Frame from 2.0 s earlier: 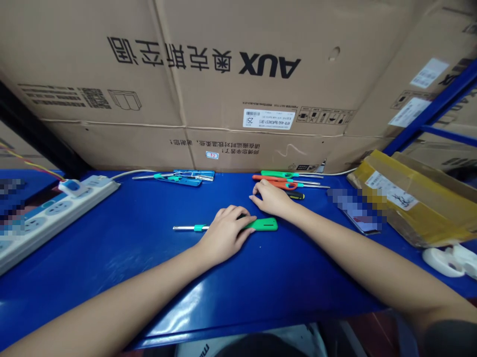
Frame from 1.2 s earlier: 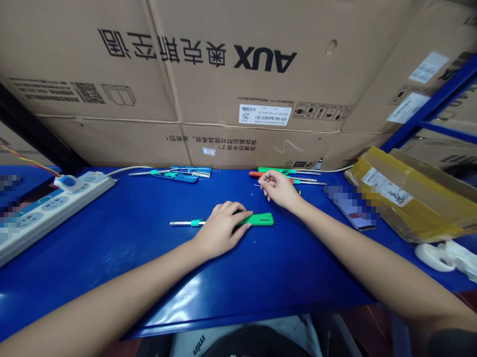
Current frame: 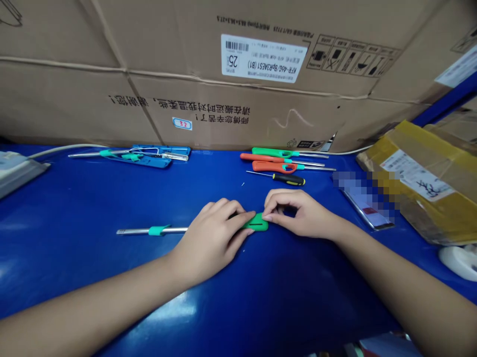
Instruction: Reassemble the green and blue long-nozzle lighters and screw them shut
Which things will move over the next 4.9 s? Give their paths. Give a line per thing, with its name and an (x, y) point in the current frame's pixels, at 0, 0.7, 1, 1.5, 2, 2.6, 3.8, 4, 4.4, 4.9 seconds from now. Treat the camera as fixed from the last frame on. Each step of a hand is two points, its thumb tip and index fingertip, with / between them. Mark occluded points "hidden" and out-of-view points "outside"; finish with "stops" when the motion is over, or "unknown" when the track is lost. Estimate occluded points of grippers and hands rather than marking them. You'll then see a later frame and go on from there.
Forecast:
black and yellow screwdriver: (281, 178) (281, 178) (281, 178) (281, 178) (281, 178) (289, 170) (321, 196) (323, 194) (324, 193) (323, 197)
tiny silver screw: (263, 216) (262, 218) (262, 216) (260, 214) hidden hidden (272, 224) stops
right hand: (264, 217)/(267, 221) (262, 219)/(265, 219) (261, 221)/(263, 216) (260, 216)/(261, 212) (272, 191)/(273, 193) (287, 177)/(286, 173) (327, 176)/(322, 170) (330, 177)/(323, 170) (333, 174)/(327, 168) (327, 179)/(324, 173)

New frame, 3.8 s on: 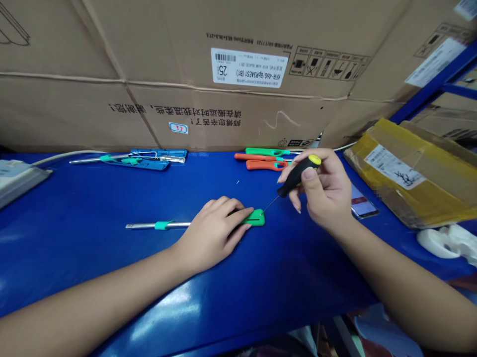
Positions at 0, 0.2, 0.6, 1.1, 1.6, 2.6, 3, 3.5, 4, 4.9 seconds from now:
black and yellow screwdriver: (292, 181) (293, 180) (295, 179) (292, 182) (293, 182) (294, 191) (274, 186) (283, 186) (289, 189) (285, 193)
right hand: (303, 168)/(302, 164) (305, 169)/(302, 164) (308, 166)/(306, 162) (303, 170)/(303, 166) (307, 171)/(304, 167) (293, 189)/(293, 179) (283, 165)/(262, 177) (284, 165)/(277, 163) (288, 168)/(280, 170) (280, 180)/(270, 149)

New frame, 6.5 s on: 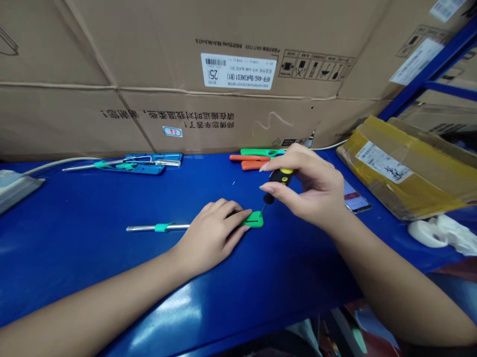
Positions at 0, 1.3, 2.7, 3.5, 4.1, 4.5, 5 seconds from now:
right hand: (263, 187)/(261, 173) (277, 187)/(255, 169) (278, 184)/(259, 174) (264, 195)/(254, 169) (274, 186)/(251, 170) (269, 188)/(260, 175) (262, 196)/(266, 175)

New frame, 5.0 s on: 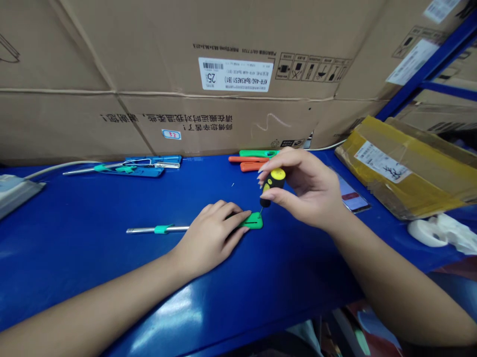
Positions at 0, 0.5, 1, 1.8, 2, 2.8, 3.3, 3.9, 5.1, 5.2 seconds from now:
green long-nozzle lighter: (247, 221) (247, 222) (248, 221) (240, 222) (238, 221) (238, 245) (251, 237) (238, 212) stops
black and yellow screwdriver: (270, 189) (268, 193) (269, 186) (251, 168) (237, 170) (216, 172) stops
left hand: (247, 229)/(253, 216) (247, 229)/(253, 215) (247, 229)/(254, 215) (245, 230)/(249, 214) (244, 230)/(246, 214) (261, 264)/(275, 248) (252, 252)/(258, 238) (238, 222)/(246, 230) (235, 227)/(242, 236) (235, 227)/(241, 236)
right hand: (259, 198)/(263, 177) (271, 196)/(255, 180) (264, 186)/(257, 167) (256, 165)/(261, 163) (235, 171)/(241, 166) (215, 226)/(221, 229) (229, 225)/(237, 226) (264, 161)/(258, 167) (248, 188)/(240, 192) (248, 188)/(241, 194)

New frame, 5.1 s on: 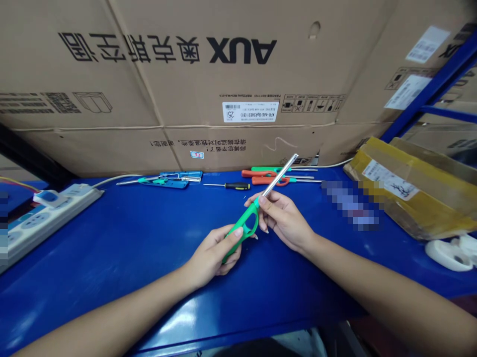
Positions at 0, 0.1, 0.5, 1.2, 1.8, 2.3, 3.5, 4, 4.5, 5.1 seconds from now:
green long-nozzle lighter: (248, 220) (248, 220) (249, 221) (248, 216) (248, 218) (251, 219) (287, 173) (284, 171) stops
blue lighter casing half with trigger: (182, 176) (182, 176) (182, 176) (182, 176) (182, 176) (182, 176) (186, 175) (187, 186) (188, 198) (237, 238)
blue lighter casing cover: (169, 183) (169, 183) (169, 183) (169, 183) (169, 183) (169, 183) hidden hidden (181, 209) hidden
metal lighter nozzle with clear fuel tank: (153, 178) (153, 178) (153, 178) (153, 178) (153, 178) (153, 178) (140, 180) (150, 198) (160, 216) (216, 249)
left hand: (246, 229)/(252, 240) (246, 229)/(251, 240) (248, 231)/(245, 245) (247, 222)/(253, 235) (248, 223)/(252, 237) (249, 223)/(253, 239) (186, 184)/(186, 177) unknown
right hand: (257, 198)/(251, 202) (257, 198)/(251, 203) (257, 200)/(254, 207) (258, 190)/(253, 196) (258, 194)/(255, 200) (258, 196)/(257, 205) (287, 163)/(283, 162) (288, 165)/(284, 165) unknown

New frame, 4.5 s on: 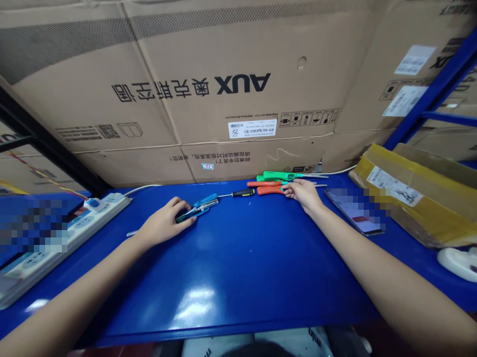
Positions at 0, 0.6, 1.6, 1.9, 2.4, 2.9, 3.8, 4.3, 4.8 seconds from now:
blue lighter casing half with trigger: (200, 204) (241, 239) (272, 258) (244, 280) (234, 249) (234, 247) (238, 243) (241, 243) (252, 248)
blue lighter casing cover: (194, 213) hidden hidden hidden hidden hidden (247, 269) (248, 269) (260, 272)
metal lighter nozzle with clear fuel tank: (177, 219) (223, 248) (249, 245) (242, 235) (241, 228) (238, 227) (246, 207) (251, 214) (248, 218)
left hand: (197, 218)/(191, 213) (230, 252)/(229, 241) (242, 244)/(238, 248) (248, 253)/(240, 231) (230, 266)/(233, 236) (228, 265)/(235, 236) (234, 274)/(249, 252) (238, 284)/(246, 255) (247, 284)/(260, 261)

